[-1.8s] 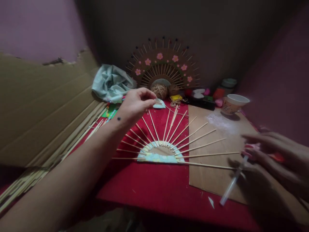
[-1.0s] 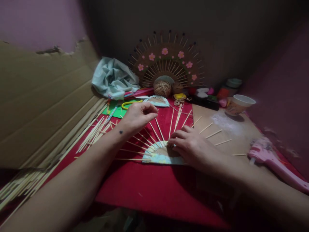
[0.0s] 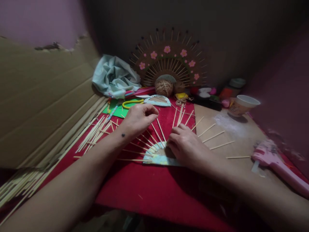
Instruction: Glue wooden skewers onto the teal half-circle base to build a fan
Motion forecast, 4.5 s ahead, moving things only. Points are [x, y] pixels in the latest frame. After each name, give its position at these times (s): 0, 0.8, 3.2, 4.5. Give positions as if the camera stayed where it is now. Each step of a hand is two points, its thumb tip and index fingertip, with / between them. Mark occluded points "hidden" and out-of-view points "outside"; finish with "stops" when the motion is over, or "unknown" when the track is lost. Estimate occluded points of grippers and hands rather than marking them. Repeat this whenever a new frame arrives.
pink hot glue gun: [275, 162] [275, 162] [252, 168] [215, 161]
wooden skewer: hidden hidden [152, 101] [155, 110]
left hand: [157, 115]/[158, 116] [165, 137]/[168, 140] [159, 105]/[157, 103] [159, 114]/[159, 115]
right hand: [170, 142]/[172, 149] [177, 149]/[172, 151] [263, 192]/[235, 154] [197, 175]/[182, 152]

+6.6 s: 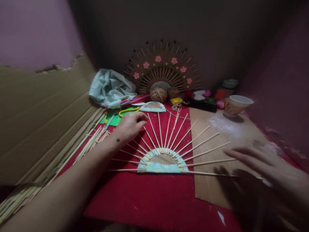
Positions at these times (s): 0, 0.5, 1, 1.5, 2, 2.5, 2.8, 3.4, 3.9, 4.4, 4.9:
wooden skewer: [160, 131] [160, 131] [160, 131] [160, 131] [160, 131] [160, 131] [160, 131] [159, 129] [157, 118] stops
left hand: [145, 122]/[149, 123] [141, 115]/[144, 115] [148, 110]/[147, 103] [145, 102]/[143, 95] [140, 113]/[144, 115] [137, 116]/[140, 117] [153, 135]/[154, 138] [160, 139]/[163, 141] [168, 140]/[167, 143] stops

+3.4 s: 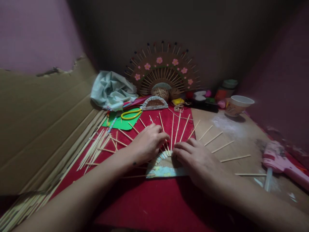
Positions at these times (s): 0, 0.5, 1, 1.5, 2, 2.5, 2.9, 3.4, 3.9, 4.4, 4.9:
left hand: [166, 140]/[169, 142] [174, 142]/[172, 144] [174, 140]/[170, 143] [173, 140]/[170, 143] [166, 133]/[163, 137] [166, 134]/[163, 135] [165, 134]/[162, 138] [166, 141]/[164, 142] [168, 138]/[165, 141] [152, 111]/[155, 108] [150, 111]/[148, 117]
right hand: [183, 157]/[173, 157] [179, 160]/[171, 160] [180, 161]/[174, 162] [181, 159]/[172, 159] [175, 165]/[167, 160] [173, 165]/[166, 158] [169, 168]/[163, 157] [177, 162]/[165, 146] [190, 153]/[176, 138] [224, 139]/[222, 134] [217, 126]/[218, 141]

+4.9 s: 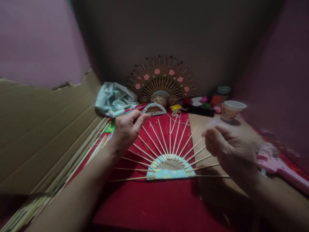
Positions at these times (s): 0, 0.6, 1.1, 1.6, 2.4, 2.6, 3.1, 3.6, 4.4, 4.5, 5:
left hand: [147, 117]/[146, 123] [163, 144]/[160, 150] [163, 143]/[161, 147] [159, 140]/[158, 141] [153, 140]/[153, 141] [155, 140]/[155, 146] [158, 141]/[158, 145] [160, 141]/[159, 145] [164, 145]/[163, 148] stops
right hand: [205, 129]/[207, 142] [175, 157]/[172, 160] [173, 158]/[170, 158] [173, 158]/[164, 156] [173, 160]/[165, 157] [174, 158]/[166, 155] [172, 163]/[166, 162] [172, 166]/[166, 163] [178, 166]/[166, 161] [177, 166]/[167, 162] [175, 168]/[168, 165]

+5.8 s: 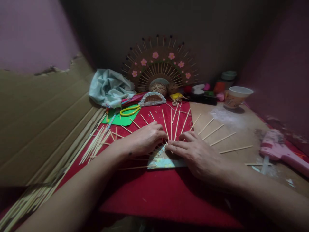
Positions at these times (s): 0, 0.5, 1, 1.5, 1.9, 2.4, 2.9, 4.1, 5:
teal half-circle fan base with skewers: [169, 157] [169, 157] [169, 157] [169, 157] [169, 157] [174, 156] [180, 149] [181, 123] [156, 84]
wooden skewer: [166, 126] [166, 126] [166, 126] [166, 126] [166, 126] [166, 126] [167, 122] [168, 62] [157, 20]
left hand: [167, 140]/[165, 144] [164, 139]/[161, 142] [163, 139]/[170, 137] [147, 118]/[144, 120] [142, 103]/[136, 114] [164, 168]/[167, 159] [172, 170]/[172, 158] [149, 141]/[155, 141] [151, 91]/[149, 92]
right hand: [179, 154]/[164, 148] [183, 150]/[167, 137] [186, 141]/[175, 132] [183, 141]/[183, 147] [184, 144]/[190, 156] [195, 128]/[198, 133] [189, 198]/[191, 201] [182, 130]/[177, 120] [188, 122]/[191, 124]

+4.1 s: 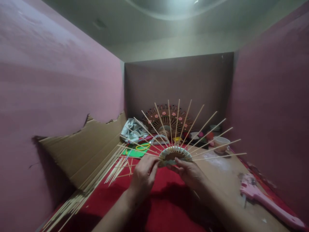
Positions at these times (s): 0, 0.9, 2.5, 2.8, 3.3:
teal half-circle fan base with skewers: [175, 155] [164, 133] [165, 135] [169, 137] [162, 134]
wooden skewer: [170, 124] [166, 106] [170, 110] [171, 114] [165, 105]
left hand: [158, 163]/[161, 164] [161, 136]/[160, 137] [159, 138]/[159, 139] [161, 140]/[161, 141] [153, 138]/[155, 136]
right hand: [176, 159]/[174, 154] [180, 156]/[184, 158] [206, 143]/[206, 138] [212, 141]/[206, 141] [238, 136]/[250, 143]

